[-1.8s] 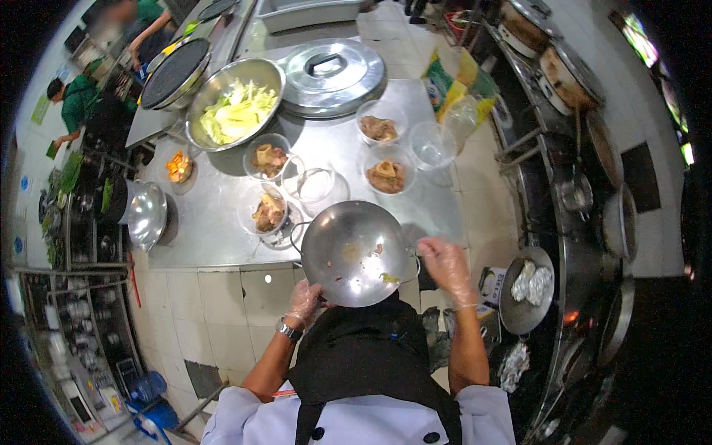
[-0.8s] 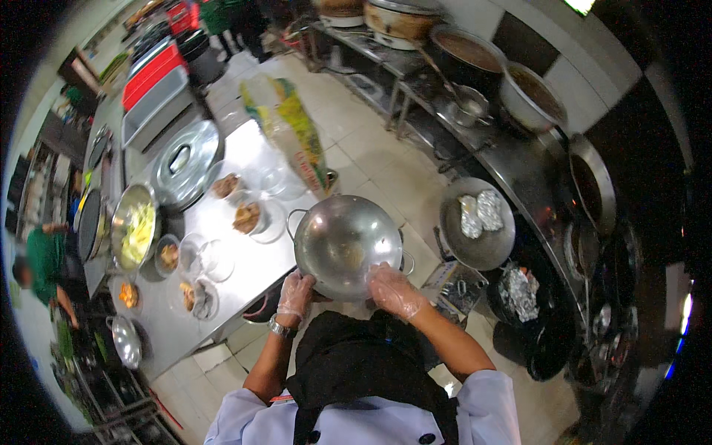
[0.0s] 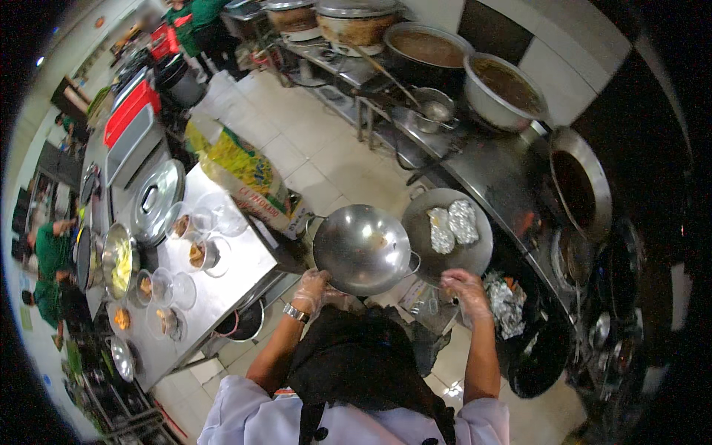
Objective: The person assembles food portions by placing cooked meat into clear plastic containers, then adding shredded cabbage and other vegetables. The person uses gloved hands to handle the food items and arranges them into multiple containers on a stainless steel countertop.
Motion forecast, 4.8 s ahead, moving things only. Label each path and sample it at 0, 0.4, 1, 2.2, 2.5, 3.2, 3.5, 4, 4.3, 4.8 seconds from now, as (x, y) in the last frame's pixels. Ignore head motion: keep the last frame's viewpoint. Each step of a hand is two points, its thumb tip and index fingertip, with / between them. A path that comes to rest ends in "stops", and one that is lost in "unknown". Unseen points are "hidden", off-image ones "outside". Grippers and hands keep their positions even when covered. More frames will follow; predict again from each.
steel wok with two handles: (362, 249) (300, 250) (401, 213) (481, 162) stops
small scraps of cooked meat: (448, 284) (446, 274) (469, 290) (412, 205) (399, 189) (191, 237) (174, 231) hidden hidden hidden
handful of long pale cabbage leaves: hidden hidden hidden hidden hidden hidden hidden hidden (137, 266) (125, 256)
left hand: (327, 273)/(328, 271) (288, 286)/(292, 284) (372, 254)/(374, 249) (349, 266)/(351, 272) (317, 343)/(314, 347) (311, 387)/(316, 388) (250, 380)/(257, 378) (280, 406)/(287, 404) (252, 402)/(258, 403) (230, 394)/(235, 394)
right hand: (445, 280)/(444, 276) (451, 264)/(445, 263) (478, 281)/(474, 279) (473, 184)/(471, 183) (393, 177)/(392, 180) (190, 245)/(185, 240) (180, 246)/(180, 242) (124, 272)/(124, 269) (135, 280)/(130, 270) (117, 270)/(118, 265)

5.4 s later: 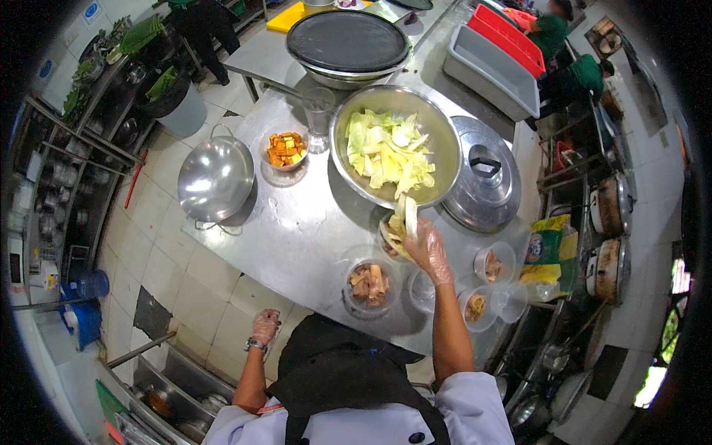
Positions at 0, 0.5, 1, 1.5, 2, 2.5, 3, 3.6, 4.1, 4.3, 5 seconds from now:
handful of long pale cabbage leaves: (405, 218) (397, 232) (372, 264) (388, 266) (384, 269) (355, 275) (357, 299) stops
small bunch of yellow cabbage leaves: hidden hidden hidden hidden hidden hidden hidden (408, 151) (371, 277) stops
left hand: (276, 313)/(276, 313) (278, 312)/(280, 313) (281, 320)/(282, 322) (282, 324)/(282, 327) (282, 324)/(280, 326) (285, 324)/(286, 326) (284, 324)/(280, 327) (280, 347)/(278, 350) (278, 330)/(277, 333) (275, 333)/(273, 336) (275, 344)/(273, 346)
right hand: (404, 235)/(409, 224) (400, 256)/(401, 252) (369, 264)/(375, 253) (394, 221)/(404, 229) (407, 282)/(404, 268) (356, 293)/(355, 287) (377, 278)/(374, 268) (399, 150)/(410, 140) (368, 287)/(371, 266) (377, 294)/(377, 276) (401, 172)/(411, 152)

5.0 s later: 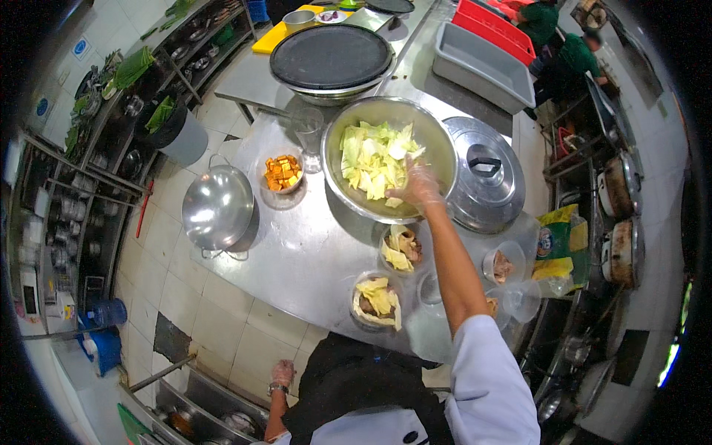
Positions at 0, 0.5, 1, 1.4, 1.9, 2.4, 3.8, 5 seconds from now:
handful of chopped cabbage: (403, 184) (402, 173) (474, 198) (503, 256) (506, 261) stops
handful of green cabbage leaves: hidden hidden hidden hidden hidden hidden (390, 188) (498, 233)
left hand: (292, 361)/(290, 363) (292, 363)/(289, 361) (284, 354)/(282, 356) (289, 346)/(288, 351) (295, 355)/(292, 362) (293, 356)/(290, 359) (294, 375)/(289, 376) (292, 351)/(290, 352)
right hand: (399, 182)/(407, 160) (394, 172)/(399, 156) (468, 187)/(466, 175) (499, 261)/(509, 244) (502, 273)/(515, 254) (503, 247)/(506, 235) (381, 179)/(393, 168) (504, 244)/(499, 223)

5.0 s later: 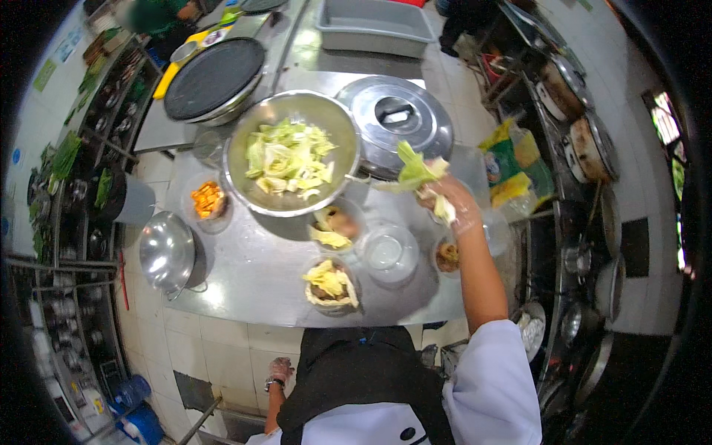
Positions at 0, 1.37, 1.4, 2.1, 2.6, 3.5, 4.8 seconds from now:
handful of green cabbage leaves: (421, 176) (441, 257) (441, 257) (456, 250) (446, 250) (441, 246) (441, 257)
left hand: (292, 359)/(291, 360) (358, 205)/(353, 206) (358, 207)/(353, 207) (347, 206)/(342, 204) (352, 204)/(346, 199) (405, 250)/(402, 241) (430, 265)/(431, 252)
right hand: (429, 185)/(420, 166) (456, 275)/(463, 262) (455, 275)/(461, 263) (466, 245)/(463, 243) (441, 255)/(444, 257) (432, 255)/(433, 266) (450, 248)/(451, 243)

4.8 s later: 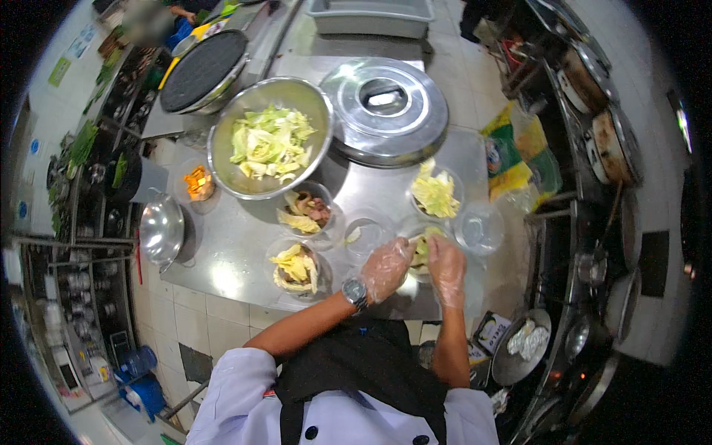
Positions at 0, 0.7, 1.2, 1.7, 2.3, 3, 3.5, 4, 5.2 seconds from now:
handful of chopped cabbage: hidden (266, 167) (274, 150) (354, 228) (359, 236) (358, 237) (360, 230) stops
handful of chopped cabbage: hidden hidden hidden hidden hidden hidden (260, 145) (267, 131) (467, 225)
left hand: (406, 258)/(410, 244) (235, 303)/(233, 295) (229, 284)/(228, 277) (262, 280)/(264, 270) (279, 286)/(279, 275) (268, 290)/(267, 281) (235, 305)/(234, 298) (229, 299)/(229, 292) (416, 285)/(421, 272)
right hand: (432, 242)/(434, 236) (262, 180)/(271, 155) (270, 141)/(279, 136) (367, 235)/(363, 222) (379, 231)/(374, 220) (374, 233)/(374, 234) (249, 157)/(261, 133) (260, 131)/(265, 125) (473, 228)/(482, 217)

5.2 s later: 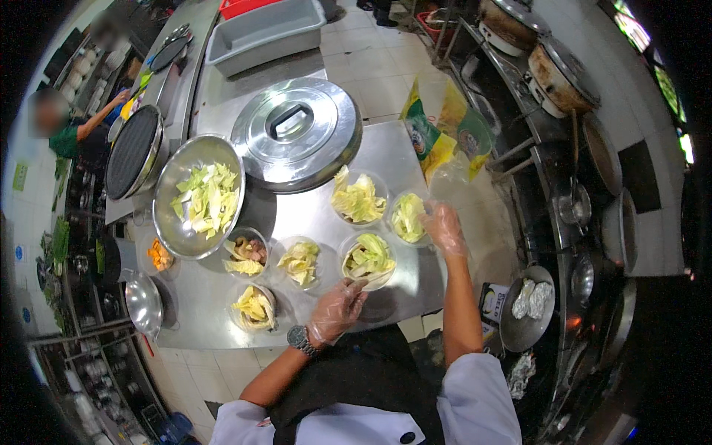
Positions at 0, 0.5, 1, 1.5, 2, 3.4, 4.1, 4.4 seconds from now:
handful of chopped cabbage: hidden hidden hidden (246, 200) (212, 201) (304, 262) (250, 255) (257, 255)
left hand: (364, 296)/(366, 282) (310, 323)/(309, 313) (234, 351)/(233, 343) (214, 357)/(212, 351) (203, 346)/(204, 340) (293, 266)/(297, 259) (249, 260)/(253, 256) (245, 264)/(251, 263)
right hand: (418, 218)/(425, 203) (418, 206)/(420, 201) (234, 208)/(239, 182) (238, 194)/(244, 192) (204, 208)/(212, 199) (304, 263)/(305, 256) (249, 254)/(260, 249) (266, 276)/(270, 248)

